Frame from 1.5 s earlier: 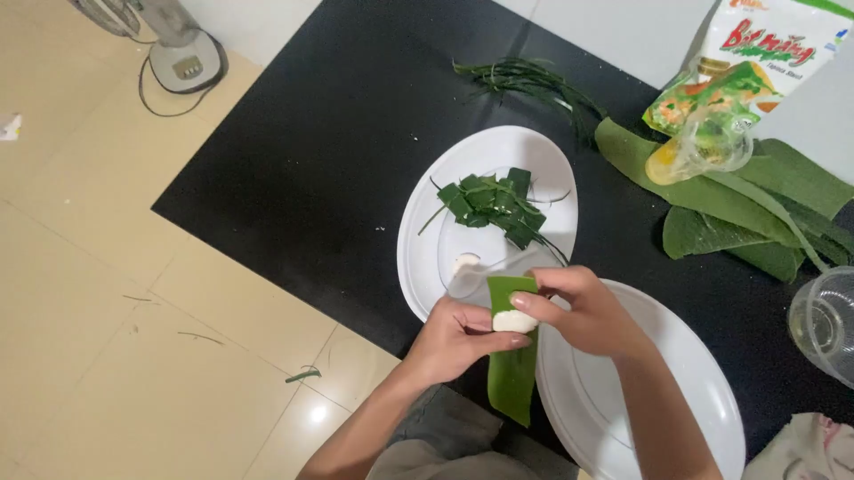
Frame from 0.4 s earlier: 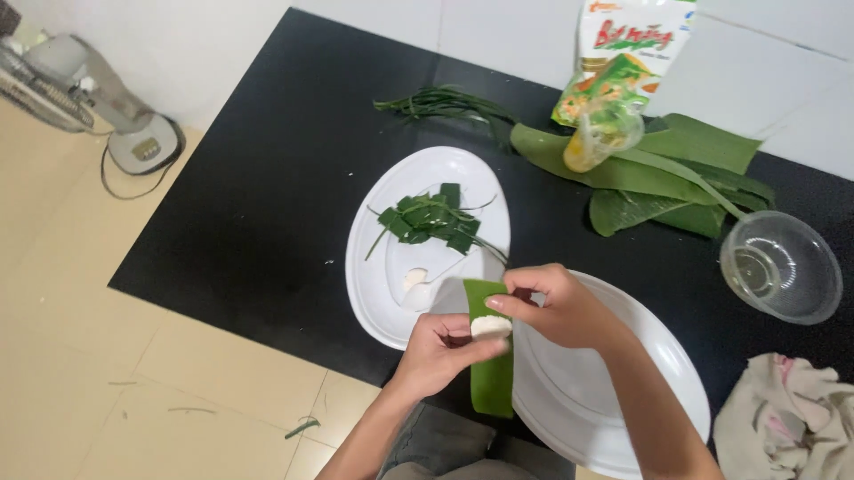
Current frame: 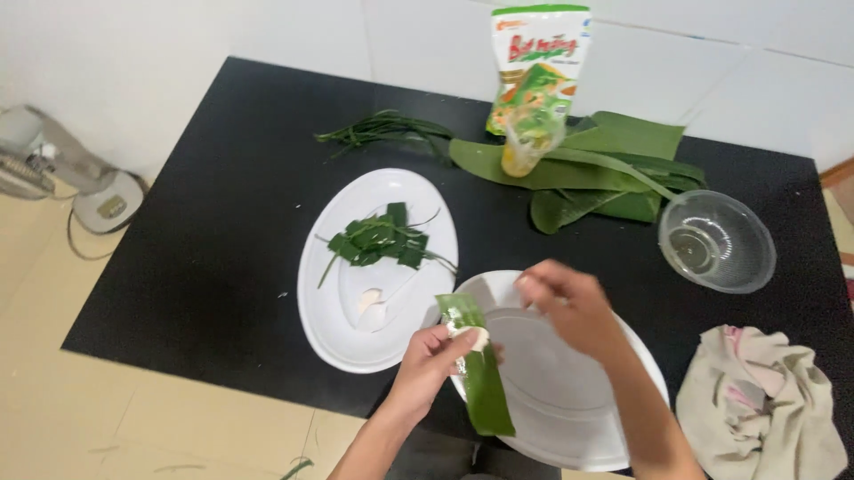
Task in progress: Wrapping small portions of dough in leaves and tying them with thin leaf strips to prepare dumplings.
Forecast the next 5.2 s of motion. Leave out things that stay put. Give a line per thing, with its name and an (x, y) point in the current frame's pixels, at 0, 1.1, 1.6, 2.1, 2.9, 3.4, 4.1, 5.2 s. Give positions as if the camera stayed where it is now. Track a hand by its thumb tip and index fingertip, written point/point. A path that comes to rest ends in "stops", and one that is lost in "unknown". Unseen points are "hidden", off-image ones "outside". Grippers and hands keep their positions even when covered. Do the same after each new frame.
banana leaf wrapper strip: (478, 365) (463, 230) (453, 233) (456, 228) (493, 262) (488, 260) (497, 260) (490, 253)
flattened white dough piece: (471, 337) (451, 207) (446, 210) (452, 206) (499, 243) (496, 241) (502, 240) (489, 232)
white plastic spoon: hidden (529, 126) (528, 124) (568, 99) (511, 225) (505, 235) (537, 228) (570, 107)
left hand: (474, 334)/(476, 344) (442, 187)/(466, 189) (438, 195)/(470, 198) (439, 195)/(472, 194) (492, 224)/(522, 236) (490, 227)/(517, 240) (496, 222)/(517, 227) (493, 245)/(509, 220)
right hand: (524, 283)/(522, 299) (533, 107)/(533, 112) (558, 89)/(548, 93) (638, 69)/(624, 80) (553, 233)/(543, 233) (524, 256)/(522, 252) (595, 210)/(584, 213) (627, 93)/(612, 100)

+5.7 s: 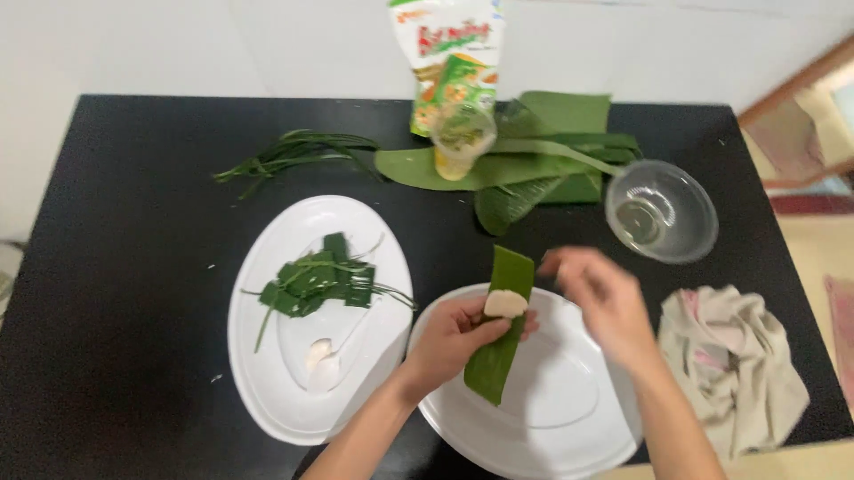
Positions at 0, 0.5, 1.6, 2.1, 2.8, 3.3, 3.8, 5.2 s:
banana leaf wrapper strip: (500, 325) (552, 403) (542, 388) (541, 400) (545, 407) (546, 410) (546, 408) (547, 416)
flattened white dough piece: (504, 304) (561, 380) (548, 361) (549, 372) (553, 379) (553, 379) (553, 381) hidden
left hand: (508, 323)/(529, 311) (571, 400)/(570, 402) (562, 378)/(561, 384) (565, 391)/(538, 406) (557, 389)/(553, 399) (562, 397)/(556, 401) (563, 396)/(554, 402) (561, 388)/(569, 386)
right hand: (563, 268)/(547, 273) (577, 347)/(594, 378) (570, 373)/(556, 378) (568, 385)/(562, 391) (570, 388)/(566, 399) (565, 390)/(562, 404) (574, 376)/(567, 366) (590, 390)/(582, 385)

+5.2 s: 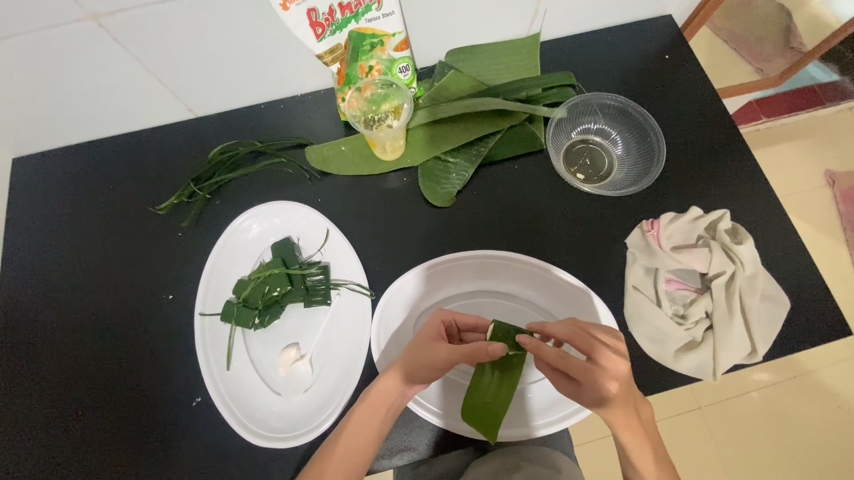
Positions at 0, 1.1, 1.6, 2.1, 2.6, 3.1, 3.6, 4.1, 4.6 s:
banana leaf wrapper strip: (495, 377) (501, 367) (495, 356) (495, 363) (495, 370) (504, 375) (502, 363) (501, 356) (498, 365)
left hand: (503, 348)/(517, 343) (496, 323)/(513, 343) (493, 314)/(511, 336) (494, 328)/(509, 327) (493, 327)/(500, 347) (494, 321)/(498, 342) (493, 323)/(506, 319) (505, 326)/(510, 318) (499, 327)/(507, 333)
right hand: (535, 344)/(524, 340) (523, 332)/(523, 322) (517, 331)/(518, 323) (515, 328)/(515, 317) (521, 345)/(513, 339) (519, 340)/(508, 337) (534, 323)/(526, 306) (510, 336)/(508, 321) (510, 339)/(518, 340)

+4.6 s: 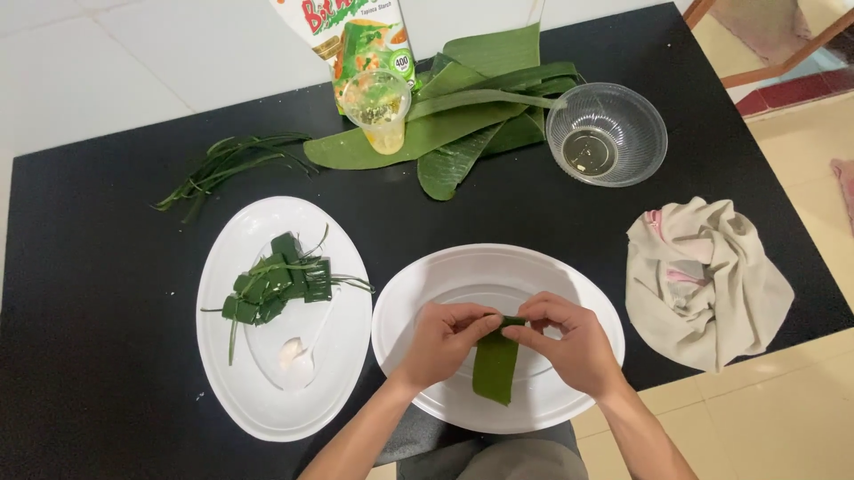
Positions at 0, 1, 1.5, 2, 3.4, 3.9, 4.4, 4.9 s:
banana leaf wrapper strip: (496, 357) (505, 346) (501, 347) (501, 347) (521, 361) (526, 361) (487, 362) (516, 340)
left hand: (497, 319)/(505, 325) (497, 314)/(504, 333) (495, 322)/(506, 319) (500, 323)/(504, 306) (262, 379)/(270, 366) (263, 374)/(272, 366) (411, 377)/(408, 335) (515, 318)/(523, 329)
right hand: (508, 331)/(517, 332) (514, 319)/(523, 326) (519, 327)/(520, 311) (518, 322)/(521, 309) (536, 334)/(547, 322) (543, 335)/(552, 325) (510, 343)/(513, 330) (532, 319)/(531, 306)

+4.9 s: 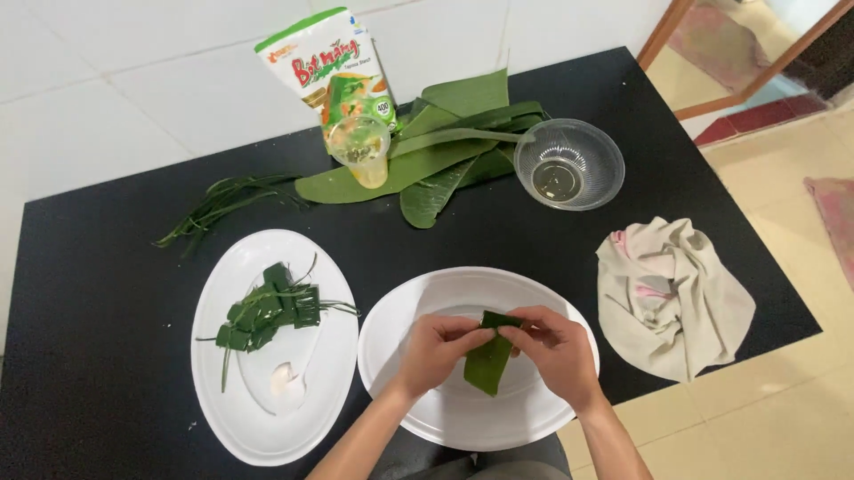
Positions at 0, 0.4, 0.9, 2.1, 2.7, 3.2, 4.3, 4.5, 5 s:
banana leaf wrapper strip: (491, 352) (487, 361) (479, 352) (455, 337) (467, 327) (457, 306) (473, 335) (475, 340) (476, 332)
left hand: (488, 330)/(496, 341) (481, 357)/(489, 333) (478, 340)/(466, 350) (452, 324)/(444, 336) (462, 316)/(459, 305) (452, 297)/(444, 292) (471, 328)/(475, 317) stops
right hand: (506, 333)/(506, 321) (506, 344)/(492, 338) (496, 348)/(490, 320) (512, 314)/(512, 314) (260, 392)/(271, 394) (262, 382)/(295, 357) (490, 338)/(495, 304) (488, 331)/(484, 325) (499, 336)/(491, 316)

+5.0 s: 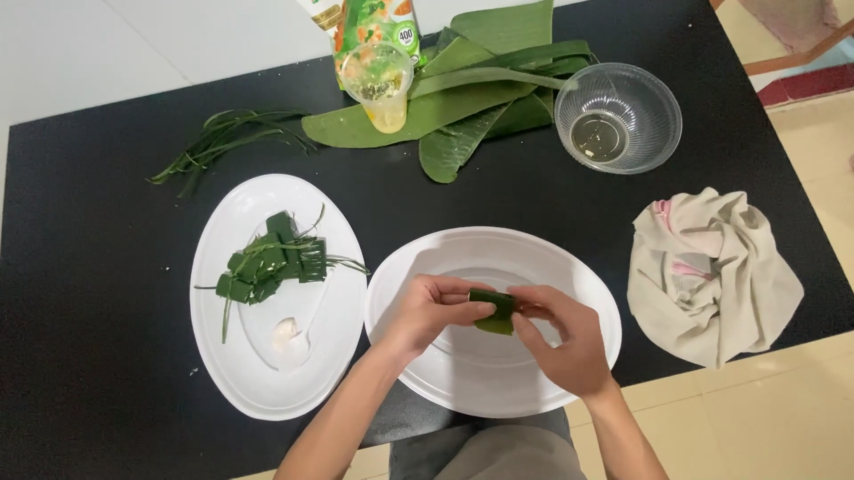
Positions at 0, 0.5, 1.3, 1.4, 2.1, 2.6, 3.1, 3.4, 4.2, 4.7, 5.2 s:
banana leaf wrapper strip: (492, 311) (492, 292) (495, 297) (497, 298) (477, 282) (482, 296) (464, 282) (477, 290) (473, 274) (484, 305) (489, 304)
left hand: (489, 309)/(497, 293) (480, 292)/(490, 285) (503, 304)/(504, 288) (502, 305)/(503, 291) (433, 298)/(442, 290) (481, 301)/(480, 286) (461, 292)/(464, 281) (458, 297)/(456, 278) (479, 286)/(477, 270) (480, 299)/(492, 295) (485, 316)/(507, 307)
right hand: (518, 318)/(510, 294) (502, 305)/(507, 272) (509, 303)/(507, 294) (507, 302)/(509, 293) (419, 316)/(415, 314) (271, 341)/(287, 334) (213, 355)/(260, 336) (429, 291)/(425, 278) (532, 278)/(537, 278) (505, 317)/(499, 314) (502, 307)/(500, 309)

